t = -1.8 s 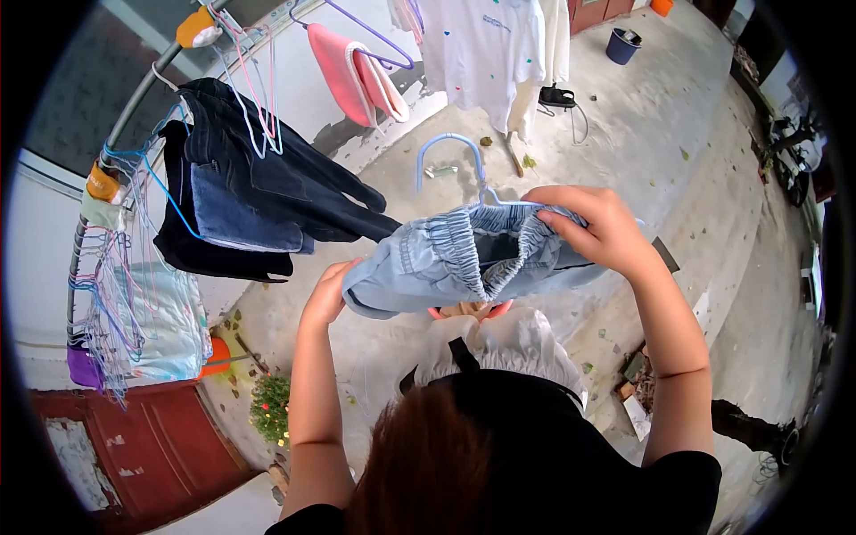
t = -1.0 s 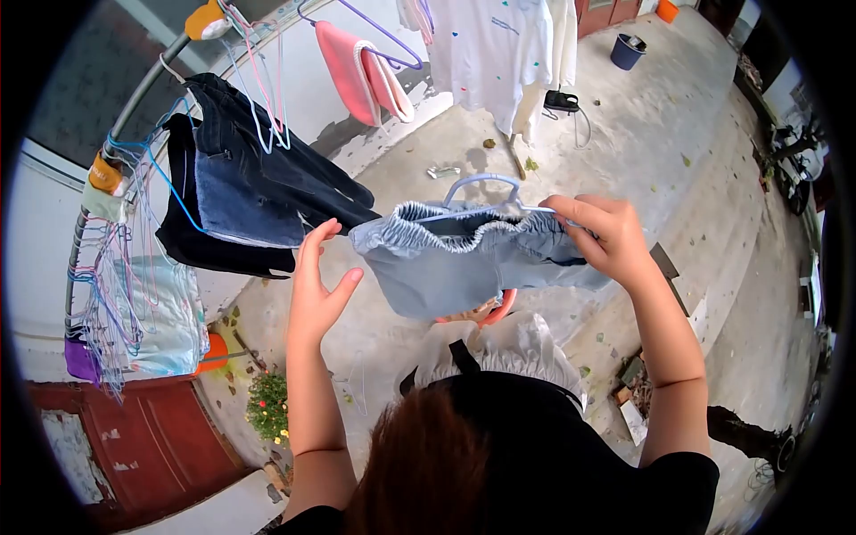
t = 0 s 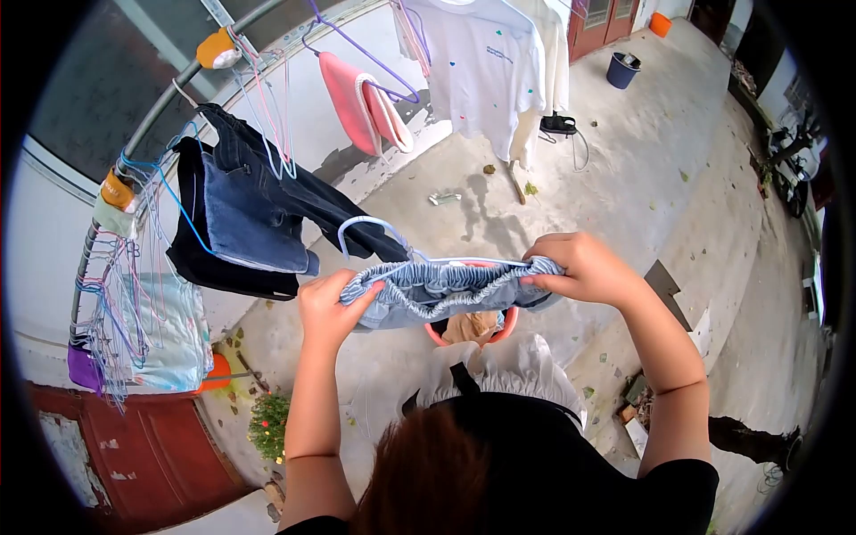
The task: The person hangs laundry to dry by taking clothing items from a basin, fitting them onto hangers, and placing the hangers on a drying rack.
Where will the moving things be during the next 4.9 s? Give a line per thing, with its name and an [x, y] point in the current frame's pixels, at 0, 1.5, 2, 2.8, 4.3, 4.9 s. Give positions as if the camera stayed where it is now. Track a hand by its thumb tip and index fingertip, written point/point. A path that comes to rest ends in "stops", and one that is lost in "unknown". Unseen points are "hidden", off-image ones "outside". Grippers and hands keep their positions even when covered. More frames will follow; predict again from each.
light blue jeans: [448, 292] [318, 109] [381, 134] stops
pale blue hanger: [412, 255] [276, 10] hidden hidden hidden hidden
black shorts: hidden [481, 284] [481, 284] [481, 284] [481, 267] [470, 272]
left hand: [379, 285]/[355, 283] [323, 338]/[330, 335] [358, 330]/[364, 329] [456, 332]/[456, 332] [460, 337]/[462, 343] [462, 337]/[462, 341]
right hand: [531, 284]/[533, 262] [280, 54]/[304, 53] [381, 155]/[378, 135] [502, 305]/[501, 302] [498, 266]/[499, 271] [492, 271]/[492, 279]

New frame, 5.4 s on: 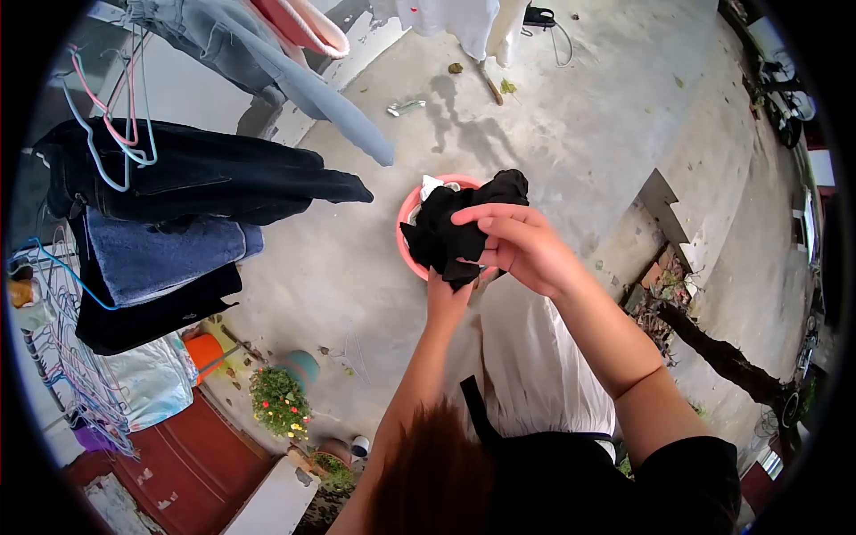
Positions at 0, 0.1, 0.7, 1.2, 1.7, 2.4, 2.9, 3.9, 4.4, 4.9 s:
black shorts: [452, 227] [460, 235] [491, 296] [552, 226] [505, 180] [526, 299] [506, 211] [535, 306] [573, 193] [631, 180]
left hand: [475, 270]/[458, 252] [450, 258]/[439, 249] [480, 265]/[508, 227] [359, 246]/[331, 229] [473, 193]/[486, 189] [504, 233]/[487, 208] [370, 243]/[382, 203] [494, 331]/[464, 313] [399, 210]/[371, 231] [310, 102]/outside
right hand: [486, 216]/[456, 213] [530, 215]/[495, 181] [557, 256]/[527, 255] [641, 196]/[637, 244] [605, 280]/[607, 256] [533, 210]/[545, 165] [643, 162]/[626, 120] [604, 270]/[584, 263] [674, 178]/[672, 141] [786, 127]/[777, 79]

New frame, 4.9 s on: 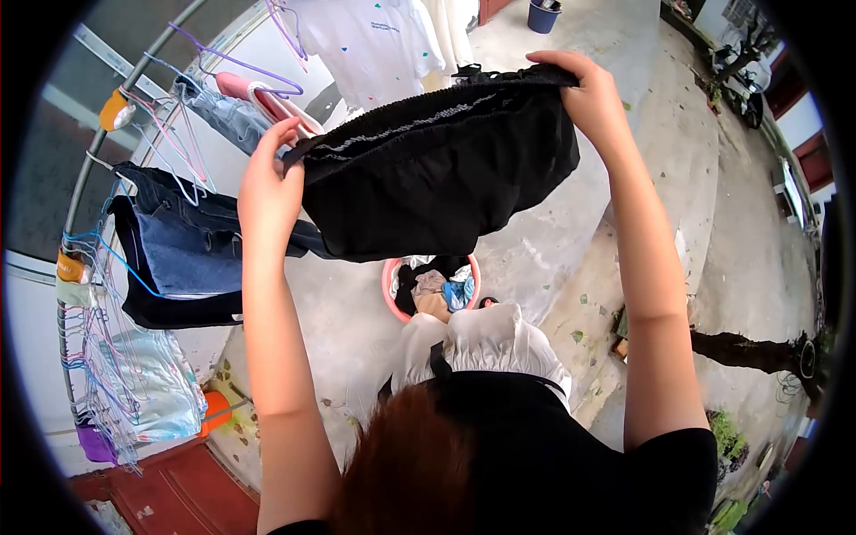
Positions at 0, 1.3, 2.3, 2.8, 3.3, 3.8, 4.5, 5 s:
black shorts: [435, 167] [337, 282] [320, 302] [361, 281] [395, 257] [415, 269] [371, 300] [373, 285]
pink hanger: [174, 136] [174, 136] [174, 108] [462, 255] [411, 246] [453, 215] [346, 228] [341, 276]
left hand: [296, 161]/[296, 124] [320, 306]/[304, 299] [313, 316]/[292, 297] [318, 242]/[299, 241] [375, 231]/[363, 198] [378, 227]/[356, 232] [282, 269]/[270, 277] [316, 302]/[296, 314]
right hand: [562, 82]/[536, 57] [235, 187]/[231, 181] [236, 107]/[235, 117] [578, 300]/[564, 312] [510, 288]/[497, 292] [598, 192]/[568, 196] [460, 264]/[458, 250] [429, 257]/[402, 229]

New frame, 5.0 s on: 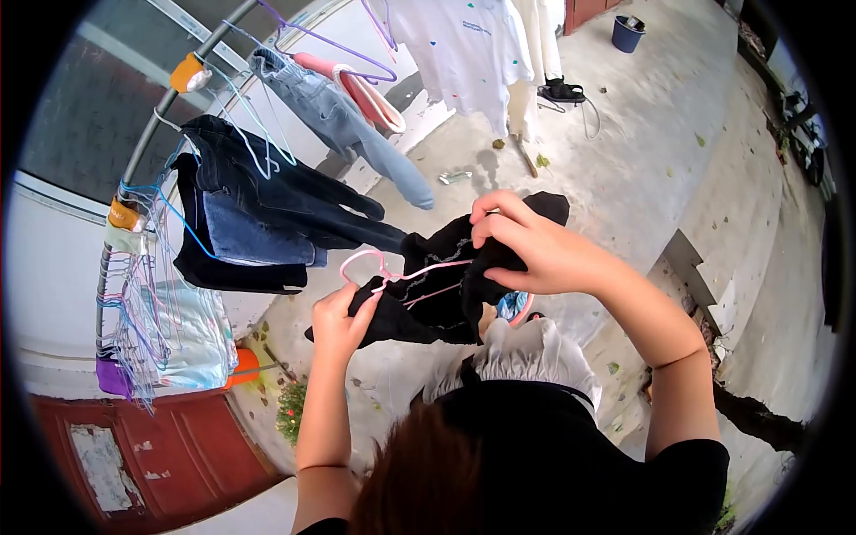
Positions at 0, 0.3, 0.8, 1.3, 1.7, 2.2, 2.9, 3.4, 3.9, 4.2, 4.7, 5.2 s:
black shorts: [435, 288] [422, 301] [407, 296] [417, 320] [503, 290] [538, 118] [423, 75] [441, 108] hidden hidden hidden hidden
pink hanger: [408, 277] [397, 277] [380, 285] [384, 288] [486, 204] outside outside hidden hidden hidden hidden hidden
beige garment: [481, 314] [481, 314] [481, 314] [481, 314] [481, 314] [481, 314] [481, 314] [481, 314] [481, 314] [481, 314] [486, 315] [486, 287]
left hand: [376, 295]/[355, 304] [373, 300]/[352, 307] [340, 319]/[312, 311] [327, 317]/[316, 325] [375, 276]/[360, 248] [396, 245]/[401, 231] [369, 279]/[375, 275] [416, 295]/[420, 295] [474, 304]/[475, 307] [474, 316]/[464, 314] [462, 312]/[458, 305] [456, 308]/[463, 306]
right hand: [500, 276]/[480, 245] [466, 271]/[472, 253] [466, 269]/[463, 247] [498, 304]/[476, 269] [604, 281]/[594, 263] [549, 55]/[545, 50] [380, 9]/outside [516, 111]/[514, 95] [527, 274]/[525, 268] [500, 296]/[502, 285] [497, 311]/[494, 308] [487, 286]/[497, 282]

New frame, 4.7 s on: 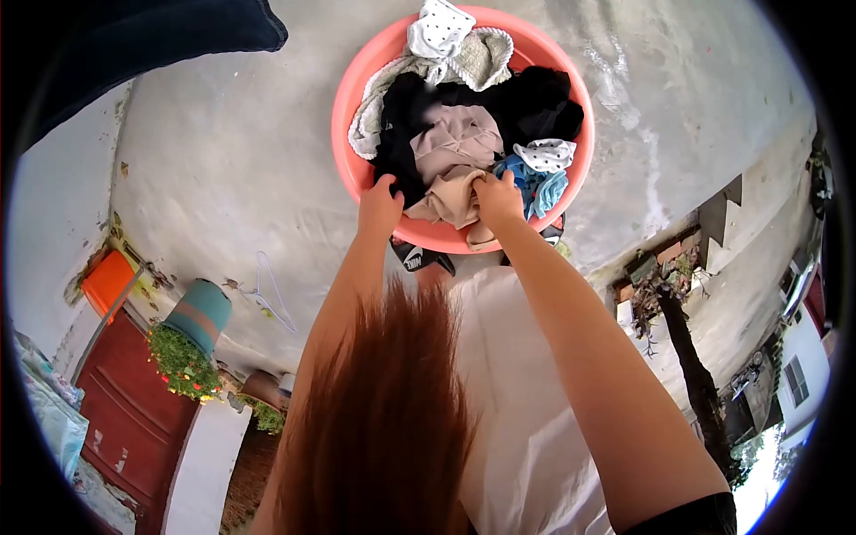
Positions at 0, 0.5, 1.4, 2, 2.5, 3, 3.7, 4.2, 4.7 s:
dark navy garment: [435, 96] [435, 96] [435, 96] [435, 96] [424, 112] [433, 157] [432, 169] [414, 264] outside
small black garment: [397, 154] [430, 257] [511, 153] [520, 158] stops
beige garment: [455, 198] [477, 155] [466, 161] stops
dusty pink garment: [455, 139] [455, 139] [425, 147] [423, 152] [433, 156] [483, 251] [462, 278] hidden hidden
left hand: [400, 193]/[389, 171] [389, 285]/[414, 269] [423, 179]/[406, 171] [398, 143]/[392, 130] [417, 133]/[407, 138] [469, 222]/[462, 219] [435, 207]/[437, 203] [379, 326]/[423, 283] unknown
right hand: [484, 200]/[479, 190] [498, 178]/[520, 157] [486, 186]/[494, 152] [464, 181]/[492, 156] [478, 172]/[495, 156] [477, 184]/[495, 178] [480, 218]/[469, 192] [489, 224]/[511, 181] [553, 466]/[578, 416]

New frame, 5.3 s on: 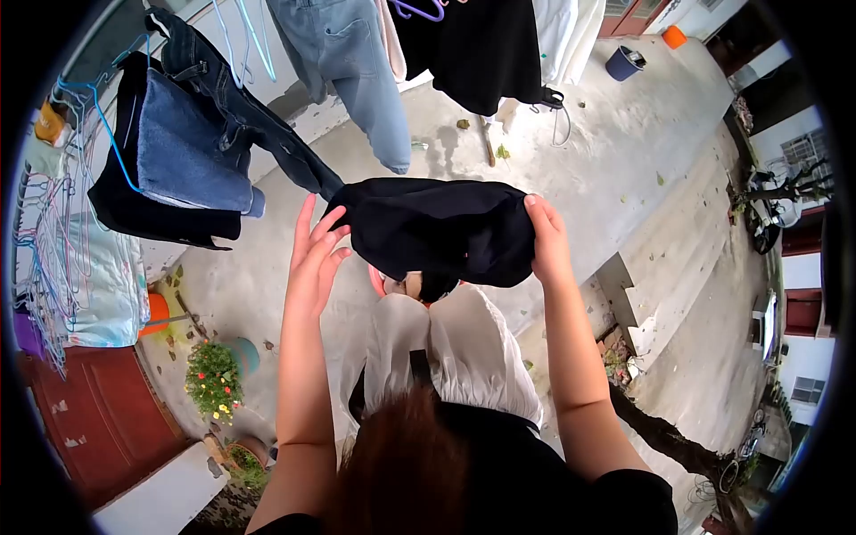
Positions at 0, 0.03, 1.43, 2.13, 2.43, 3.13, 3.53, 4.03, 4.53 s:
dark navy garment: [435, 230] [438, 232] [312, 340] [338, 326] [310, 327] [170, 386] [200, 383] [195, 372] [197, 361]
left hand: [335, 235]/[323, 198] [349, 236]/[329, 193] [312, 278]/[345, 264] [335, 296]/[332, 291] [290, 284]/[302, 274] [227, 302]/[259, 279] [262, 320]/[282, 312] [259, 316]/[283, 304] [267, 310]/[281, 303]
right hand: [524, 198]/[512, 212] [527, 197]/[514, 211] [418, 254]/[415, 247] [412, 228]/[396, 249] [444, 201]/[423, 230] [214, 73]/[216, 30] outside unknown

